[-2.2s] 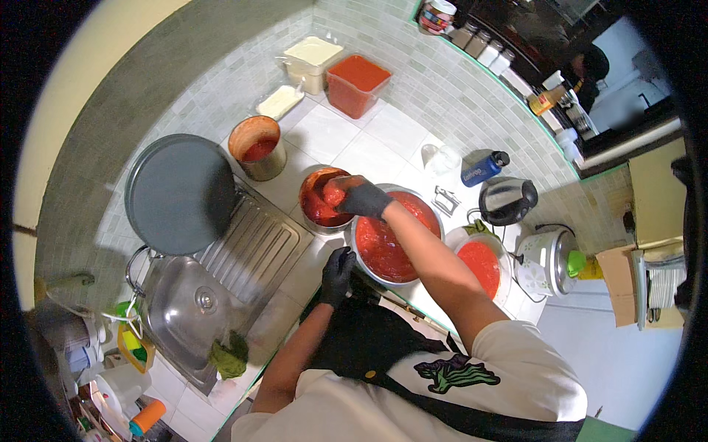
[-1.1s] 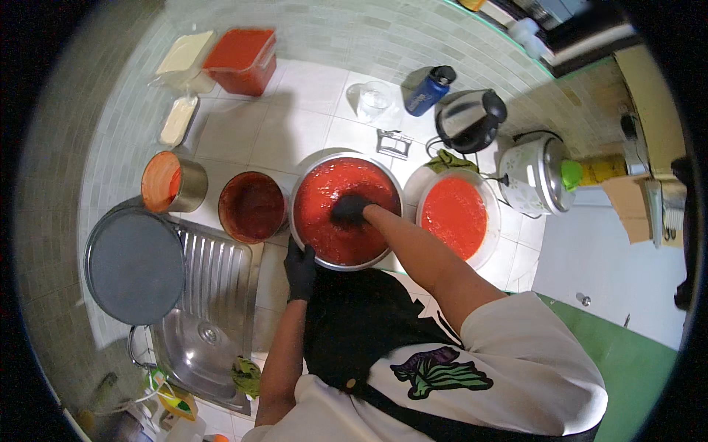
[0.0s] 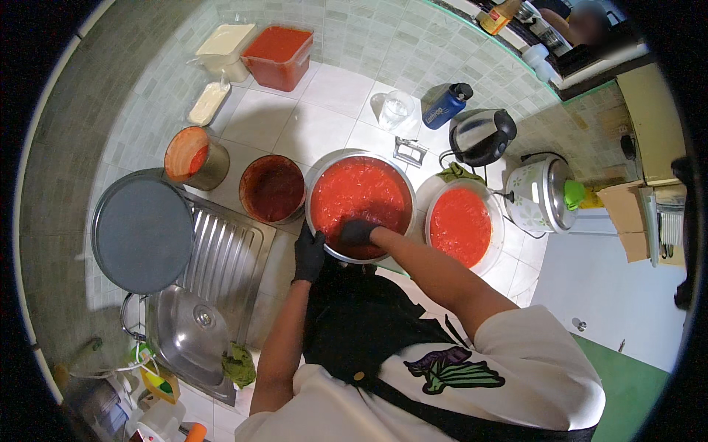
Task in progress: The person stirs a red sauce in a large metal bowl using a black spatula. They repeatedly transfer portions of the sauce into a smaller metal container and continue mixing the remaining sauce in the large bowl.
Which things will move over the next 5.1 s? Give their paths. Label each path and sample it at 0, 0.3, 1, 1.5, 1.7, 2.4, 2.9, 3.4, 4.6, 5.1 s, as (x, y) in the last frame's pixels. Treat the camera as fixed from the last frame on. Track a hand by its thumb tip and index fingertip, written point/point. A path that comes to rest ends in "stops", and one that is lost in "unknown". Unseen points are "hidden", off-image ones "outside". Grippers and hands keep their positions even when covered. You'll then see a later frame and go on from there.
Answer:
right hand: (342, 238)/(344, 237) (341, 237)/(343, 235) (356, 221)/(356, 220) (350, 232)/(351, 231) (346, 236)/(347, 233) (349, 241)/(350, 240) (342, 233)/(342, 232) (338, 216)/(339, 215) (328, 224)/(328, 223) (327, 235)/(330, 233)

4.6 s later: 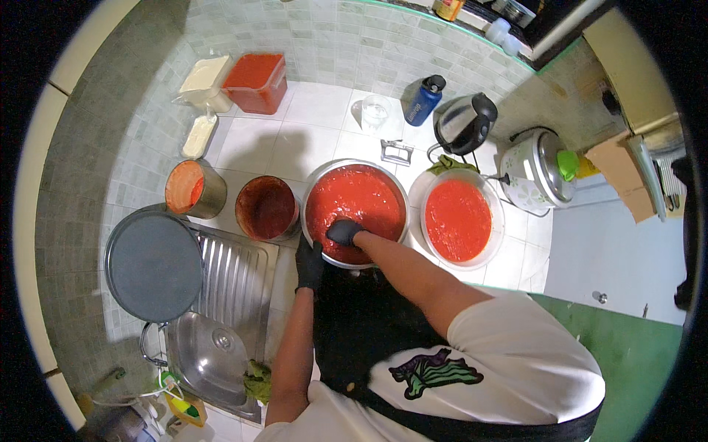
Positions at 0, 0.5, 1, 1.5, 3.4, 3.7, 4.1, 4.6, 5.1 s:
left hand: (318, 243)/(309, 227) (319, 243)/(311, 228) (316, 241)/(310, 232) (290, 251)/(283, 242) (318, 251)/(317, 250) (287, 251)/(252, 238) (286, 244)/(237, 203) (290, 235)/(239, 203) (290, 230)/(250, 197)
right hand: (331, 235)/(332, 235) (332, 246)/(335, 244) (352, 240)/(356, 238) (342, 237)/(343, 235) (338, 237)/(340, 234) (345, 217)/(344, 214) (281, 215)/(277, 211) (266, 212)/(271, 209) (265, 209)/(269, 204)

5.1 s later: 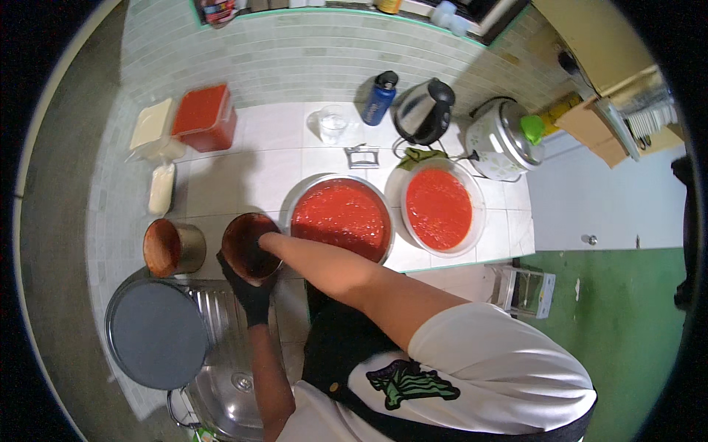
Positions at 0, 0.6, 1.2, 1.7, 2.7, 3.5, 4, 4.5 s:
left hand: (280, 265)/(231, 243) (272, 265)/(224, 246) (276, 277)/(237, 274) (309, 259)/(309, 256) (310, 260)/(309, 256) (310, 261)/(308, 255) (311, 263)/(307, 255) (312, 266)/(309, 261)
right hand: (246, 246)/(248, 239) (240, 252)/(240, 240) (338, 238)/(332, 219) (340, 249)/(340, 245) (329, 236)/(329, 234) (323, 242)/(323, 243) (327, 249)/(327, 250) (335, 249)/(335, 249)

